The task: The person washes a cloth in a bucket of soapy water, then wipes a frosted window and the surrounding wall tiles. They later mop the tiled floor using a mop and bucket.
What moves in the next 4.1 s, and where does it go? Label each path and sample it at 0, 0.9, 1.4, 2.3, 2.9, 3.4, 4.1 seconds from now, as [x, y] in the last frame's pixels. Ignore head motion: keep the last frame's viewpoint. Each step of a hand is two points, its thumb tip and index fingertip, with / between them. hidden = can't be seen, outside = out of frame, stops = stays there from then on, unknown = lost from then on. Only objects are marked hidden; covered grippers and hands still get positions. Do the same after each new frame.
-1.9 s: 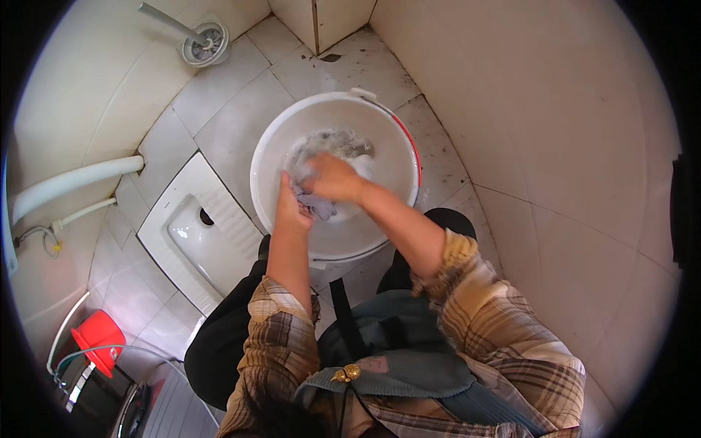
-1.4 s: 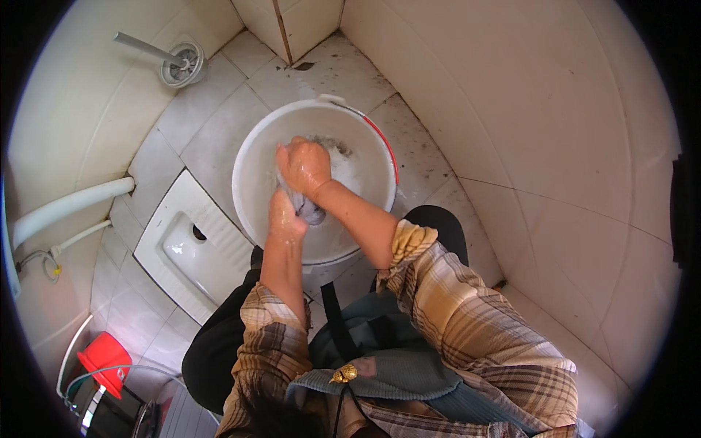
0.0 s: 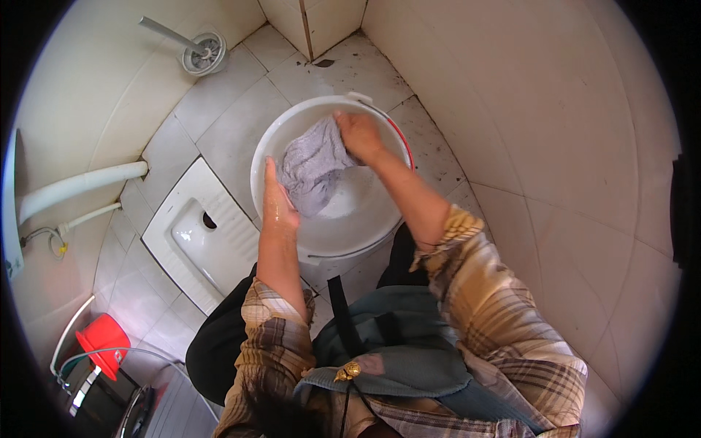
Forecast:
light grey towel: [313, 164] [309, 184] [313, 196] [318, 187] [322, 203] [289, 205] [305, 201]
left hand: [277, 157]/[297, 157] [277, 162]/[307, 159] [283, 171]/[305, 177] [293, 164]/[313, 162] [299, 195]/[310, 195] [285, 175]/[301, 166] [280, 179]/[299, 181]
right hand: [332, 116]/[336, 129] [350, 150]/[340, 126] [330, 165]/[337, 141] [326, 135]/[330, 135] [319, 169]/[321, 164] [286, 182]/[293, 177] [298, 184]/[307, 182]

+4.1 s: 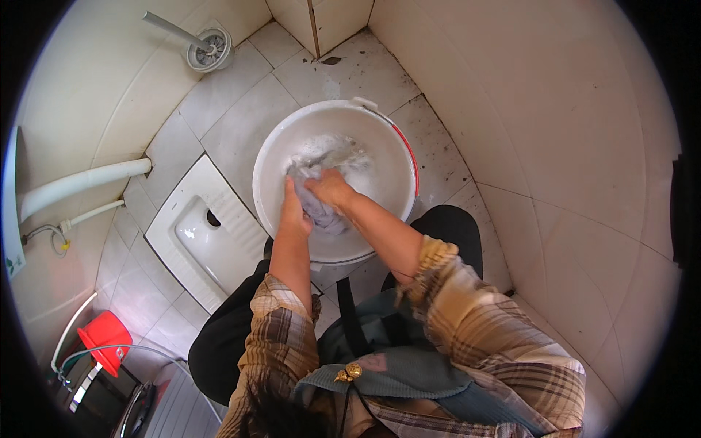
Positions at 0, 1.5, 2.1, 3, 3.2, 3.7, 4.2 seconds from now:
light grey towel: [315, 197] [296, 161] [322, 185] [334, 179] [329, 192] [315, 196] [328, 178]
left hand: [290, 173]/[309, 177] [299, 174]/[322, 173] [292, 178]/[315, 175] [296, 164]/[324, 172] [295, 179]/[318, 188] [299, 178]/[316, 172] [284, 178]/[311, 172]
right hand: [309, 179]/[318, 178] [297, 168]/[309, 170] [335, 155]/[348, 157] [349, 136]/[353, 149] [339, 155]/[351, 161] [301, 178]/[316, 185] [345, 137]/[352, 157]

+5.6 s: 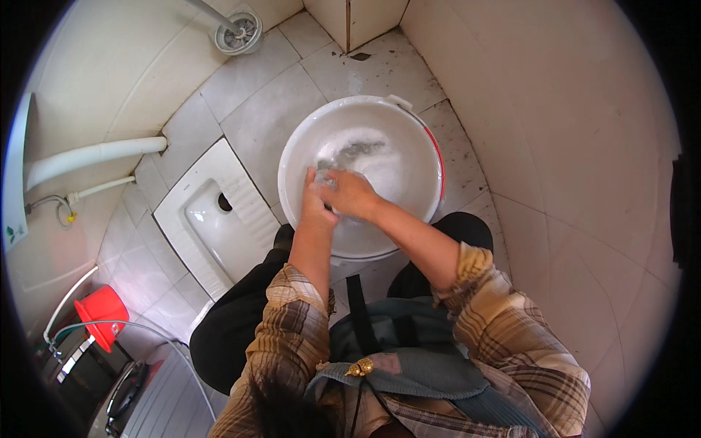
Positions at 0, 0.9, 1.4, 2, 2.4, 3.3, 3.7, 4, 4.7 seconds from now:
light grey towel: [326, 181] [343, 174] [337, 174] [348, 174] [379, 164] [397, 176] [373, 124] [359, 181] [359, 195]
left hand: [314, 170]/[331, 167] [315, 158]/[334, 163] [329, 163]/[341, 163] [323, 157]/[342, 163] [302, 130]/[314, 128] [355, 145]/[369, 140] [348, 152]/[380, 152] [347, 161]/[372, 157] [341, 190]/[371, 188]
right hand: [320, 188]/[328, 184] [367, 138]/[378, 144] [328, 166]/[342, 176] [354, 183]/[369, 162] [396, 165]/[378, 137] [384, 218]/[371, 152] [352, 94]/[346, 55] [373, 215]/[361, 177] [355, 136]/[346, 131]

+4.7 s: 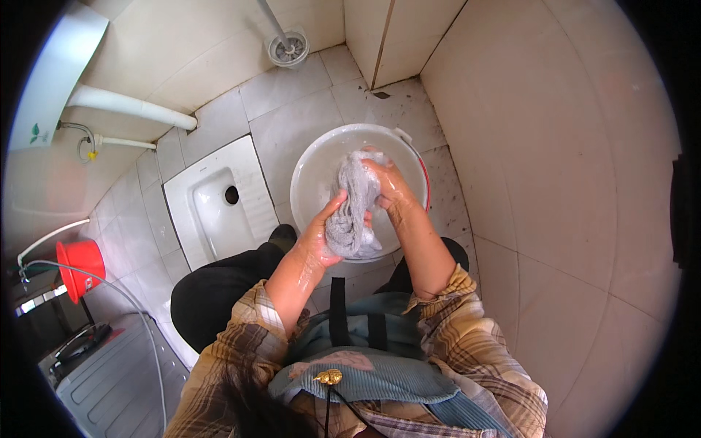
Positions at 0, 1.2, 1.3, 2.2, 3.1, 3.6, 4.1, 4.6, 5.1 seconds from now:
light grey towel: [355, 204] [380, 207] [381, 208] [378, 189] [399, 203] [396, 208] [384, 189] [422, 183] [415, 190]
left hand: [342, 193]/[366, 199] [369, 196]/[399, 201] [375, 197]/[404, 203] [392, 213]/[364, 185] [395, 203]/[416, 205] [412, 211]/[410, 198] [395, 208]/[362, 184] [408, 203]/[421, 202] [419, 216]/[433, 216]
right hand: [361, 157]/[354, 153] [396, 161]/[382, 153] [391, 161]/[383, 156] [362, 171]/[377, 157] [406, 130]/[408, 153] [374, 160]/[379, 173] [383, 144]/[385, 155] [464, 126]/[406, 117] [413, 139]/[402, 138]

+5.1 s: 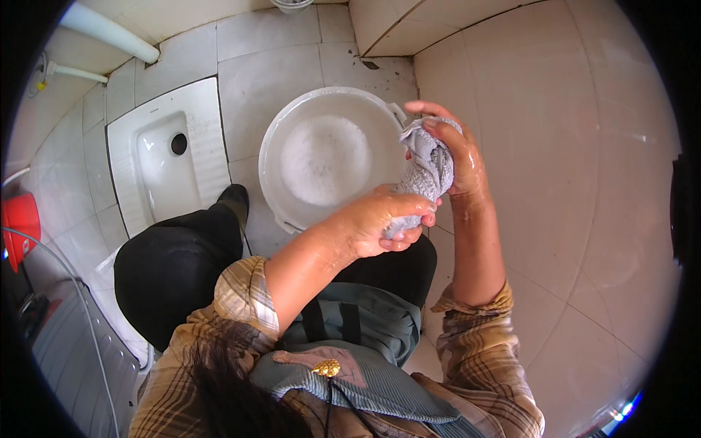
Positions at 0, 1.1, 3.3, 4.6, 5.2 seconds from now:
light grey towel: [423, 175] [341, 145] hidden hidden hidden
left hand: [428, 205]/[434, 206] [353, 174]/[319, 158] unknown
right hand: [434, 122]/[416, 116] [376, 120]/[350, 127] unknown

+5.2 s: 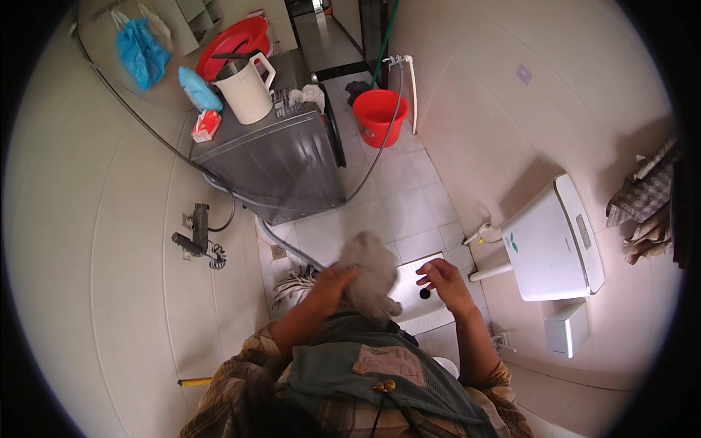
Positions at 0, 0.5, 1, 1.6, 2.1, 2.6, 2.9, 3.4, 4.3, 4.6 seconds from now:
light grey towel: [369, 274] [263, 135] [263, 80] [287, 99] hidden hidden hidden hidden hidden hidden
small stained whitish rag: [308, 96] [308, 96] [308, 104] [381, 177] [426, 356] [437, 409] [443, 398] [439, 372] [424, 364] [446, 375]
left hand: [355, 268]/[360, 263] [246, 127]/[250, 126] [256, 89]/[253, 77] [290, 102]/[291, 95] [430, 248]/[440, 240] [455, 337]/[465, 334] [460, 348]/[468, 343] [423, 366]/[424, 362] [422, 362]/[418, 358] [449, 369]/[441, 375]
right hand: [428, 265]/[423, 271] [381, 138]/[383, 123] [318, 110]/[316, 102] [386, 177]/[384, 182] [439, 364]/[434, 359] [435, 411]/[432, 409] [440, 401]/[437, 402] [434, 376]/[435, 373] [420, 363]/[423, 365] [444, 377]/[444, 377]

